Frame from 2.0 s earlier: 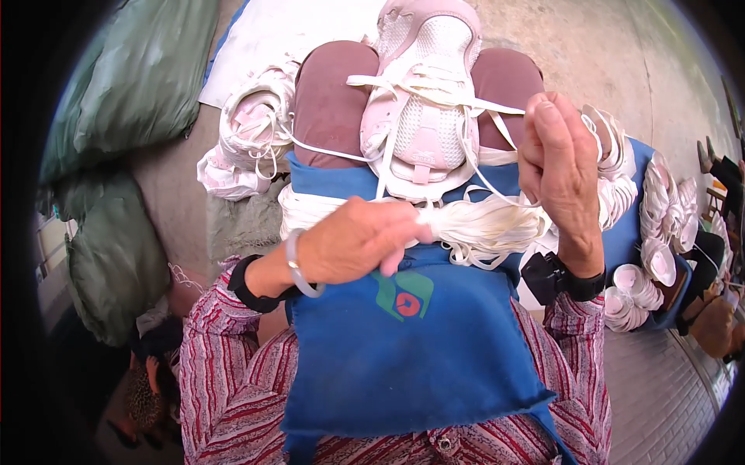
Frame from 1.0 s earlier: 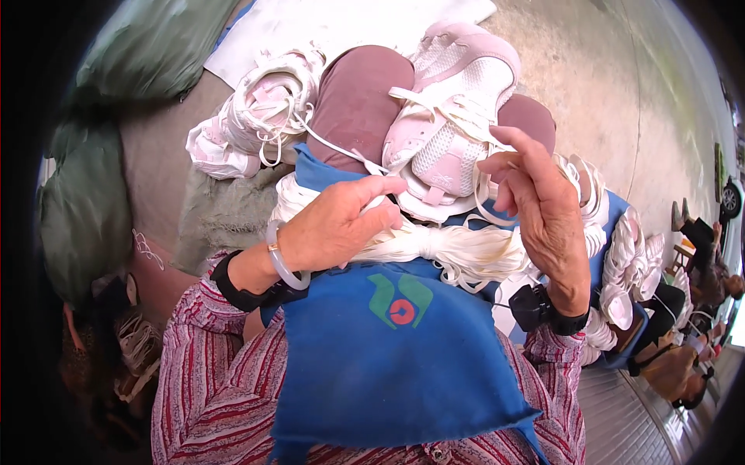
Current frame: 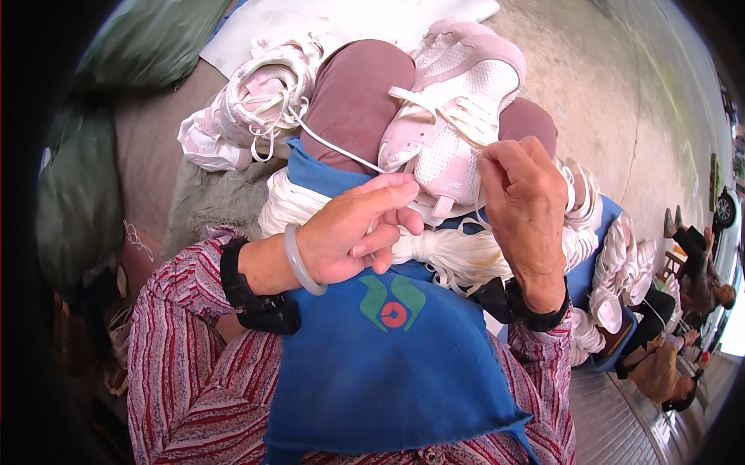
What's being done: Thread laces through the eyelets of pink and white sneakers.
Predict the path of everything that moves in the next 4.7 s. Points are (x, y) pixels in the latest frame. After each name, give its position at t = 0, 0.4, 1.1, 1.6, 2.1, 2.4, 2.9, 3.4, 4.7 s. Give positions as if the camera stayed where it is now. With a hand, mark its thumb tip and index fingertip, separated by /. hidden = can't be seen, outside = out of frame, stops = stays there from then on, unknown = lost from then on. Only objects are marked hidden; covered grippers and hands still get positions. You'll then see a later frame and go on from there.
white flat shoelace: (459, 117) (455, 117) (454, 119) (450, 117) (451, 116) (448, 112) (440, 110) (469, 123) (457, 130)
left hand: (408, 180)/(416, 197) (439, 172)/(434, 184) (447, 177)/(446, 180) (450, 181)/(457, 171) (447, 183)/(456, 170) (446, 182)/(452, 169) (448, 186)/(451, 168) (380, 141)/(389, 183) (289, 104)/(276, 135)
right hand: (489, 163)/(494, 160) (487, 164)/(494, 162) (480, 166)/(482, 165) (482, 155)/(481, 147) (482, 151)/(475, 150) (469, 157)/(467, 141) (460, 167)/(459, 150) (328, 246)/(315, 218) (488, 153)/(484, 169)

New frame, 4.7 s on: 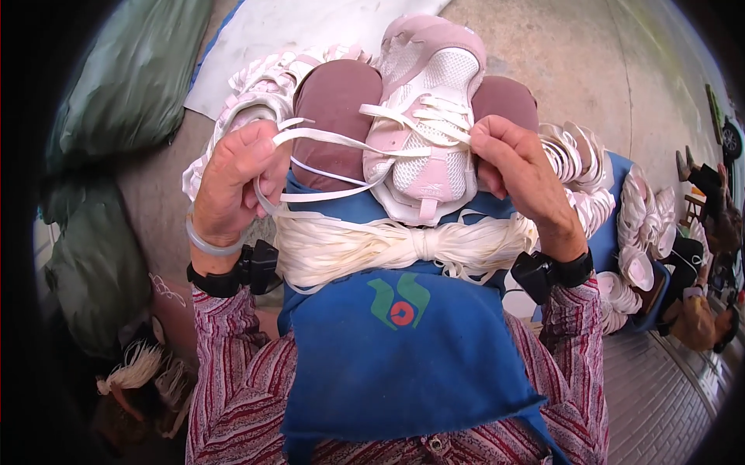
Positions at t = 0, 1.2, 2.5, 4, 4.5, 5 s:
white flat shoelace: (433, 126) (408, 116) (401, 137) (441, 138) (441, 135) (492, 232)
left hand: (268, 143)/(265, 172) (378, 443)/(348, 400) (125, 154)/(127, 145) (391, 114)/(375, 116) (397, 105)/(381, 111) (444, 181)/(466, 165)
right hand: (473, 139)/(473, 156) (446, 175)/(431, 147) (727, 267)/(702, 268) (490, 165)/(488, 148) (481, 167)/(491, 163) (715, 97)/(693, 81)

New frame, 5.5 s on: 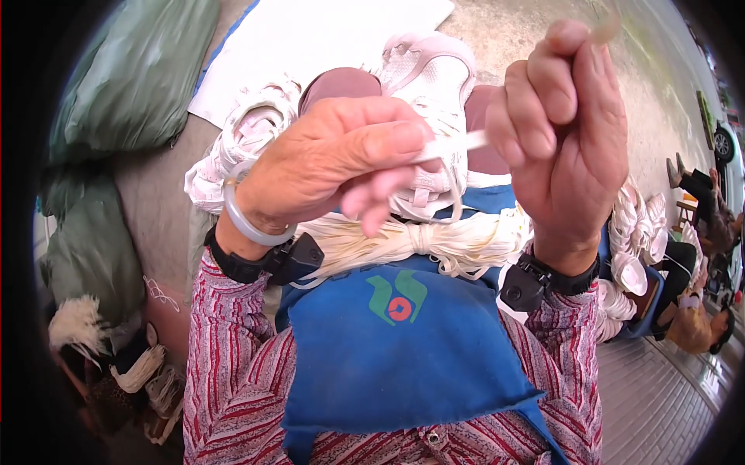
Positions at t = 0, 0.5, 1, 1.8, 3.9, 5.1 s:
pink and white sneaker: (433, 107) (433, 107) (433, 107) (439, 119) (437, 121) (424, 124)
white flat shoelace: (452, 142) (417, 141) (424, 131) (435, 121) (436, 125) (420, 130)
left hand: (411, 121)/(440, 152) (291, 152)/(293, 131) (420, 201)/(424, 196) (415, 158)/(420, 150) (410, 155)/(416, 148) (393, 197)/(392, 194)
right hand: (602, 52)/(559, 25) (442, 145)/(428, 138) (434, 190)/(429, 176) (462, 204)/(432, 201) (437, 186)/(428, 228) (445, 155)/(447, 149)

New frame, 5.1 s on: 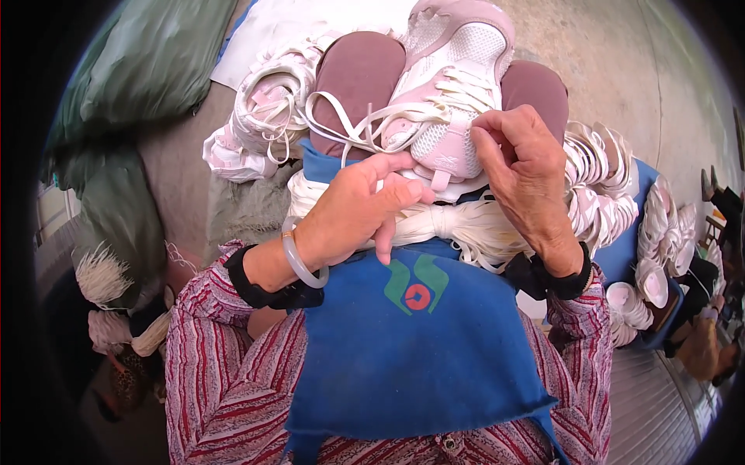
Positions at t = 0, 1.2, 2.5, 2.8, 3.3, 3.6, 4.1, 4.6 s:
pink and white sneaker: (456, 99) (458, 91) (453, 96) (450, 98) (448, 92) (456, 86) (452, 82) (460, 84)
white flat shoelace: (452, 105) (459, 100) (476, 114) (462, 110) (452, 101) (452, 94) (453, 95) (459, 99)
left hand: (416, 178)/(417, 172) (443, 123)/(461, 135) (449, 177)/(451, 198) (369, 126)/(367, 132) (420, 120)/(415, 113) (426, 131)/(412, 120) (437, 135)/(419, 124) (435, 124)/(429, 114)
right hand: (478, 135)/(481, 129) (479, 137)/(480, 126) (699, 187)/(693, 198) (582, 129)/(574, 126) (479, 131)/(481, 124) (449, 125)/(457, 119) (457, 114)/(468, 128) (465, 138)/(473, 130)

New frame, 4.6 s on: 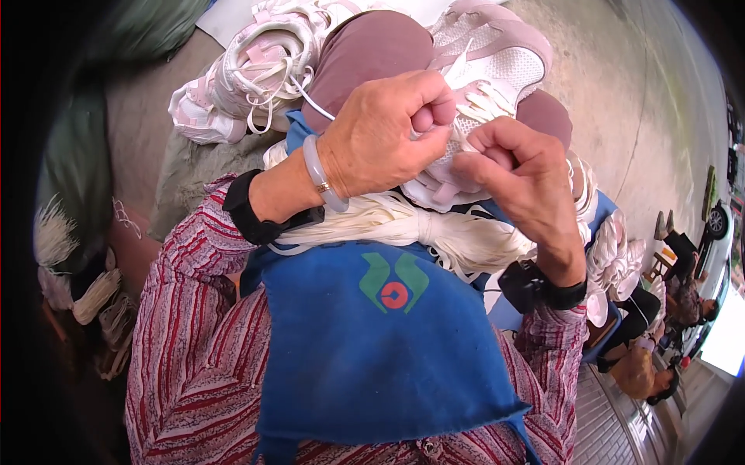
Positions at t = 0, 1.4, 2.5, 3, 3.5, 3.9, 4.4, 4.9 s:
pink and white sneaker: (482, 98) (492, 109) (467, 116) (473, 118) (469, 99) (474, 95) (482, 102) (493, 104)
white flat shoelace: (477, 112) (486, 141) (468, 125) (486, 137) (468, 110) (466, 108) (473, 128) (484, 131)
left hand: (444, 129)/(441, 118) (448, 131)/(464, 137) (436, 123)/(444, 113) unknown
right hand: (473, 152)/(482, 145) (486, 188)/(501, 171) (561, 198)/(565, 190) (516, 179)/(525, 168) (471, 130)/(475, 121) (472, 123)/(480, 126) (475, 175)/(490, 167) (503, 149)/(515, 143)

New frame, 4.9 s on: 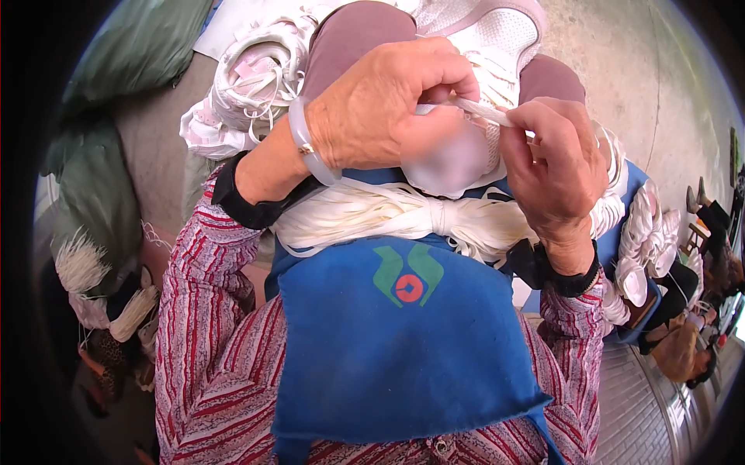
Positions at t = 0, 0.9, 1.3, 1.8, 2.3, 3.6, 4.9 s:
pink and white sneaker: (487, 76) (470, 90) (468, 89) (468, 89) (468, 89) (471, 89) (466, 74)
white flat shoelace: (480, 105) (477, 102) (480, 100) (474, 106) (475, 104) (475, 99) (477, 76)
left hand: (457, 103)/(463, 99) (445, 104)/(444, 97) (259, 30)/(278, 6) (100, 90)/(115, 61) (380, 114)/(389, 117) (417, 89)/(418, 82) (420, 105)/(432, 52)
right hand: (505, 122)/(514, 112) (584, 169)/(582, 154) (560, 158)/(562, 141) (531, 168)/(530, 152) (535, 157)/(537, 147) (516, 133)/(515, 140) (515, 132)/(523, 109)

